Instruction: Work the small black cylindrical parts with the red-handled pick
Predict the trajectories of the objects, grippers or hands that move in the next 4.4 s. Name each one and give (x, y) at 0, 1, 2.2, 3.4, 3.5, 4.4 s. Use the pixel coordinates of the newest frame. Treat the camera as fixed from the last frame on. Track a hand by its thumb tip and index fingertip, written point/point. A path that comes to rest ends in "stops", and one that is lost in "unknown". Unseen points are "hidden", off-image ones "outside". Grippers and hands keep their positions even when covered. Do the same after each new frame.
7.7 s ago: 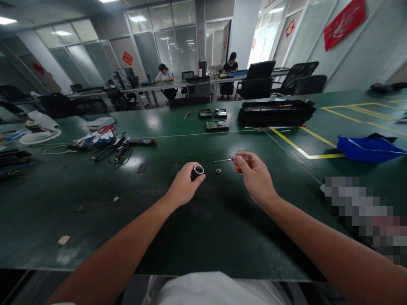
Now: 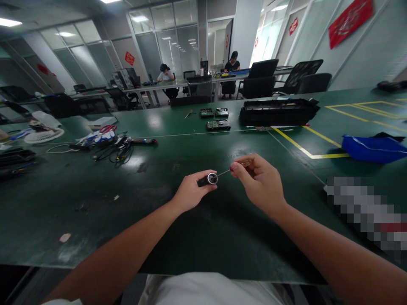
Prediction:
right hand: (232, 164)/(234, 165) (231, 170)/(224, 167) (236, 158)/(232, 162) (229, 168)/(224, 168) (229, 165)/(225, 168) (230, 166)/(228, 168)

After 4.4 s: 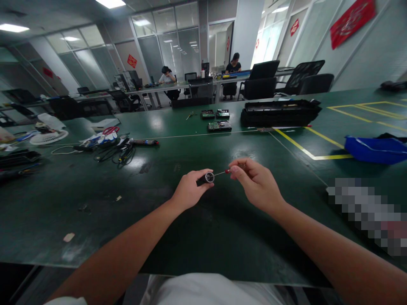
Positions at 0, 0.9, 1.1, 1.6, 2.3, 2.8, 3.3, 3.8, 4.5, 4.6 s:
red-handled pick: (227, 171) (232, 167) (233, 167) (230, 170) (230, 170) (228, 177) (228, 174) (229, 174) (235, 166) (233, 167)
right hand: (232, 167)/(229, 169) (239, 159)/(235, 163) (239, 160)/(235, 163) (237, 163)/(233, 166) (235, 163)/(232, 166) (232, 169)/(228, 177) (234, 166)/(227, 170) (234, 168)/(229, 165) (244, 153)/(240, 161) (242, 154)/(238, 161)

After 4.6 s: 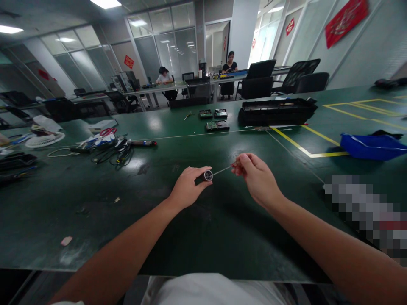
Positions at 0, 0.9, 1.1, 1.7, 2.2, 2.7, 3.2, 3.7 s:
black cylinder with silver rim: (205, 177) (205, 177) (206, 177) (205, 179) (205, 180) (205, 179) (205, 177) (196, 176)
left hand: (210, 182)/(212, 168) (211, 184)/(213, 170) (211, 184)/(213, 170) (211, 184)/(212, 171) (211, 185)/(213, 171) (211, 185)/(212, 171) (210, 183)/(211, 170) (208, 177)/(205, 176)
right hand: (240, 154)/(236, 160) (234, 163)/(231, 167) (233, 164)/(231, 167) (238, 162)/(235, 165) stops

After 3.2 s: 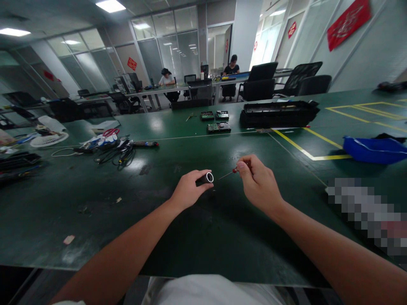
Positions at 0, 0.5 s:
black cylinder with silver rim: (206, 179) (197, 177)
left hand: (211, 184)/(212, 171) (209, 178)/(207, 178)

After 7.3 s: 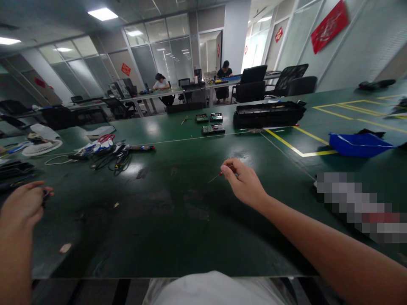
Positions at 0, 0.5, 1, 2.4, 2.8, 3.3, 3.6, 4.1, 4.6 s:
red-handled pick: (221, 174) (229, 156) (224, 172) (221, 178) (221, 179) (221, 174) (227, 170) (223, 171) (222, 172)
black cylinder with silver rim: (45, 196) (198, 175) (205, 183) (204, 183) (203, 184) (204, 184) (203, 182) stops
left hand: (48, 189)/(52, 182) (200, 189)/(205, 168) (211, 190)/(213, 176) (208, 189)/(211, 177) (208, 189)/(212, 177) (209, 190)/(212, 178) (208, 187)/(211, 176) stops
right hand: (222, 167)/(221, 170) (231, 161)/(230, 156) (228, 168)/(226, 168) (223, 173)/(218, 173) (223, 173)/(218, 171) (225, 168)/(223, 170) (233, 157)/(229, 166) (228, 165)/(225, 168) (228, 167)/(225, 169)

